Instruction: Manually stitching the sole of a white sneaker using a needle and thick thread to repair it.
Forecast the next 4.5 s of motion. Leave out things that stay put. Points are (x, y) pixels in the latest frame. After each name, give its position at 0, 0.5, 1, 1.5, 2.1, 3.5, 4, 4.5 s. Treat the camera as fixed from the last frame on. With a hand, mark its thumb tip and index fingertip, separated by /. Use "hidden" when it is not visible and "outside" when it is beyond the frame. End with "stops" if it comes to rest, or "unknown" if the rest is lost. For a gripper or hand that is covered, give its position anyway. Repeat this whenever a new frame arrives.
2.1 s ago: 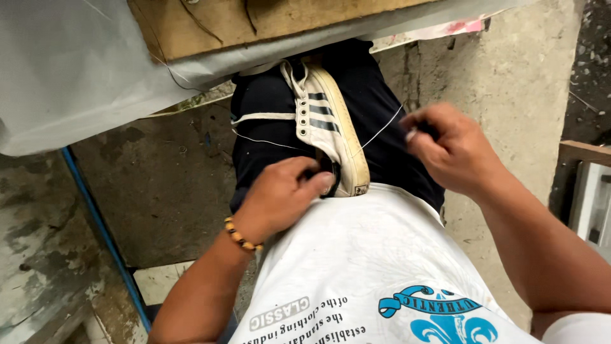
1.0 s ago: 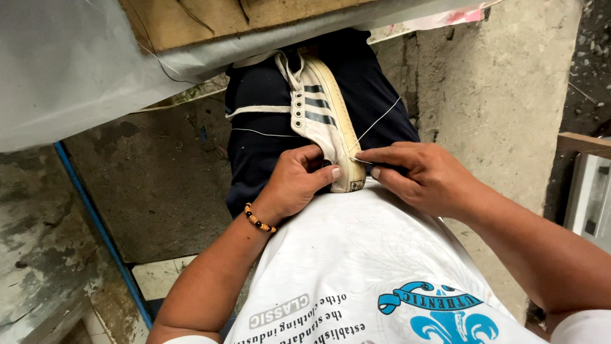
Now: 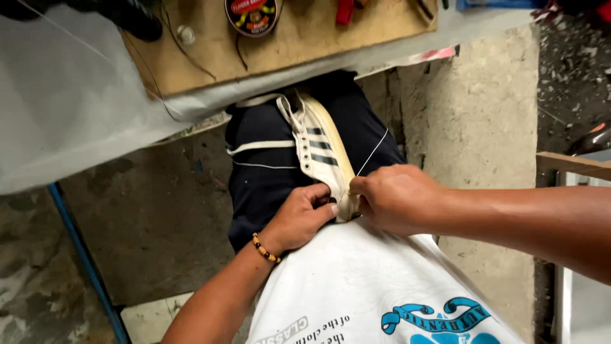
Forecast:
dark-handled stitching awl: (357, 196) (350, 190) (362, 178) (381, 174) (375, 176) (371, 191) (373, 174) (392, 196)
thick white thread: (372, 153) (372, 153) (372, 153) (257, 164) (245, 177) (261, 170) stops
left hand: (338, 206)/(340, 203) (335, 204)/(335, 204) (337, 193)/(341, 187) (331, 185)/(325, 185) (335, 202)/(340, 198) (334, 190)/(341, 188) (337, 181)/(351, 174) (333, 186)/(344, 172)
right hand: (362, 204)/(361, 197) (362, 203)/(362, 193) (362, 186)/(358, 182) (373, 186)/(366, 181) (372, 185)/(365, 174) (366, 187)/(363, 194) (374, 176)/(371, 183) (386, 202)/(378, 198)

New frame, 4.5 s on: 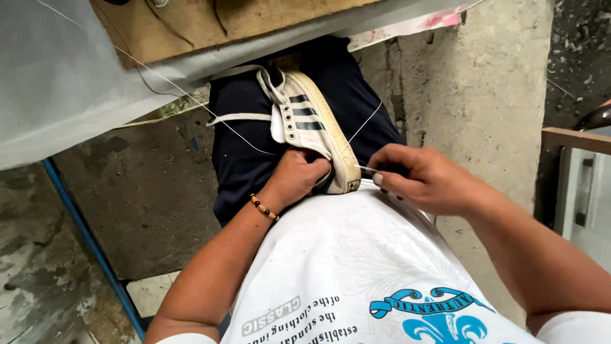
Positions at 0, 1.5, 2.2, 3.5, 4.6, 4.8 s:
dark-handled stitching awl: (384, 171) (366, 150) (365, 148) (417, 112) hidden hidden
thick white thread: (248, 141) (274, 156) (288, 155) (369, 124) (414, 92) (378, 107)
left hand: (325, 162)/(337, 147) (250, 148)/(241, 131) (276, 155)/(269, 141) (289, 149)/(292, 139) (265, 95)/(271, 99) (233, 118)/(238, 113)
right hand: (378, 177)/(369, 173) (359, 153)/(350, 142) (362, 151)/(352, 142) (422, 105)/(405, 115) outside/(544, 6) (493, 75)/(525, 33)

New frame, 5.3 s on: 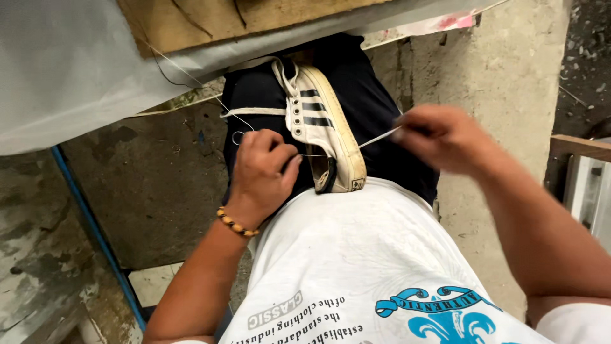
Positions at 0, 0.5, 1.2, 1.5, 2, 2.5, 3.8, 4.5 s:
white sneaker with dark stripes: (323, 127) (323, 127) (330, 133) (326, 131) (321, 133) (319, 131) (333, 130) (335, 130)
dark-handled stitching awl: (418, 129) (504, 77) (446, 114) (419, 130) (374, 159) (371, 157) (385, 148) (388, 147)
thick white thread: (377, 139) (411, 117) (409, 121) (372, 140) (256, 132) (307, 159) hidden (265, 145)
left hand: (298, 156)/(293, 155) (287, 169)/(285, 175) (331, 172)/(339, 162) (327, 173)/(332, 159) (323, 173)/(319, 158) (296, 161)/(273, 174) unknown
right hand: (401, 136)/(396, 126) (500, 79)/(497, 92) (470, 107)/(468, 79) (386, 150)/(383, 139) (346, 172)/(369, 160) (343, 169)/(369, 163) (363, 161)/(372, 157) (364, 160)/(375, 157)

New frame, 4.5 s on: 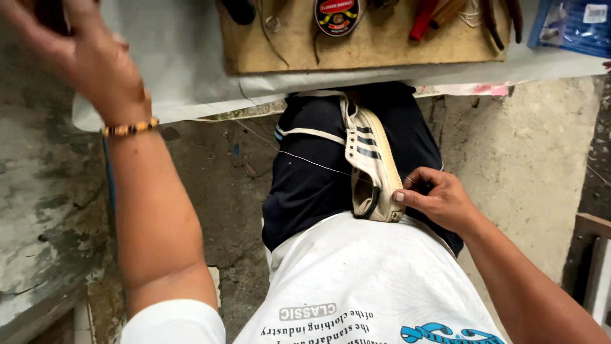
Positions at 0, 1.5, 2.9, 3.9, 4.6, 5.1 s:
white sneaker with dark stripes: (372, 162) (372, 162) (376, 162) (385, 163) (384, 160) (384, 157)
dark-handled stitching awl: (420, 187) (477, 169) (432, 214) (429, 210) (411, 202) (396, 207)
thick white thread: (313, 162) (425, 174) (434, 178) stops
left hand: outside (384, 201)/(373, 194) (380, 205)/(383, 193) (396, 209)/(390, 206) (395, 216)/(393, 211) (400, 214)/(397, 210)
right hand: (395, 194)/(406, 195) (464, 161)/(464, 167) (421, 216)/(413, 198) (419, 208)/(408, 195) (404, 207)/(396, 203) (401, 212)/(397, 202)

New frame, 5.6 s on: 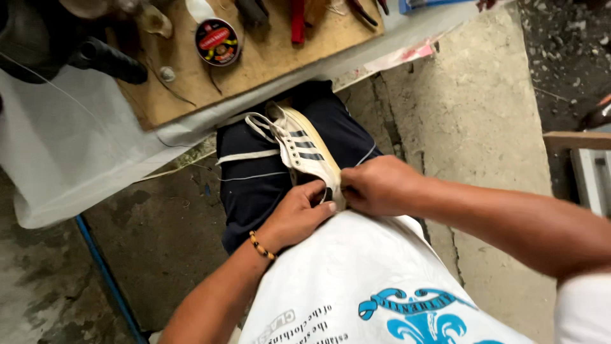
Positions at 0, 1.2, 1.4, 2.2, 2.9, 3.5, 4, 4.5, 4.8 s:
dark-handled stitching awl: (347, 191) (371, 174) (382, 167) (371, 175) (370, 167) (373, 171) (431, 141) (395, 157) (376, 166)
thick white thread: (366, 156) (250, 182) (255, 167) (260, 164) (241, 177) (242, 173) (386, 149) (430, 144) (254, 170)
left hand: (342, 198)/(339, 198) (332, 185)/(341, 172) (331, 180)/(340, 175) (320, 179)/(312, 190) (302, 185)/(305, 180) (325, 181)/(327, 171) (325, 185)/(328, 181) (331, 186)/(334, 183) (332, 187)/(335, 175)
right hand: (349, 195)/(342, 182) (358, 176)/(364, 170) (357, 179)/(383, 165) (343, 193)/(361, 178) (364, 169)/(357, 160) (368, 175)/(362, 166) (437, 135)/(430, 140) (562, 101)/(540, 101) (376, 173)/(365, 161)

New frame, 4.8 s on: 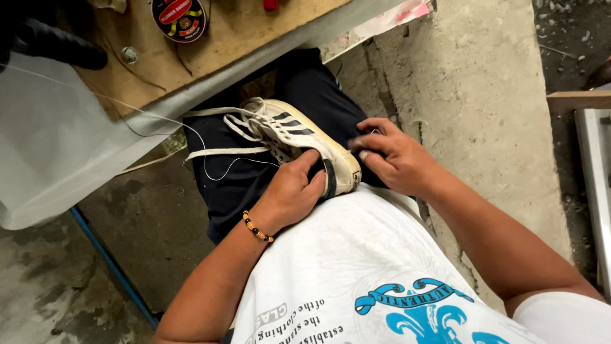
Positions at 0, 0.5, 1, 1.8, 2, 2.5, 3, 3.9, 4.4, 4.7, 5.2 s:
white sneaker with dark stripes: (307, 144) (305, 142) (297, 144) (304, 142) (305, 142) (305, 142) (301, 141) (292, 140) (291, 140) (290, 140) (296, 140)
dark-handled stitching awl: (368, 146) (365, 160) (363, 163) (380, 178) (377, 177) (377, 174) (372, 168) (356, 171) (358, 170) (350, 175) (361, 163)
thick white thread: (239, 159) (241, 160) (311, 174) (245, 161) (246, 160) (248, 161) (245, 162) (243, 164) (243, 165) (242, 165) (309, 163)
left hand: (323, 171)/(325, 158) (326, 172)/(316, 176) (298, 176)/(283, 195) (336, 179)/(330, 180) (340, 180)/(332, 182) (334, 182)/(337, 177) (331, 188)/(342, 171) (330, 188)/(339, 172) (329, 189)/(337, 173) (332, 189)/(340, 173) (292, 174)/(297, 167)
right hand: (369, 153)/(356, 141) (339, 173)/(360, 157) (340, 172)/(362, 161) (377, 182)/(361, 166) (368, 178)/(353, 163) (372, 177)/(356, 163) (367, 170)/(354, 166) (362, 176)/(355, 168) (357, 176)/(354, 171) (355, 177)/(353, 169) (359, 170)/(360, 159)

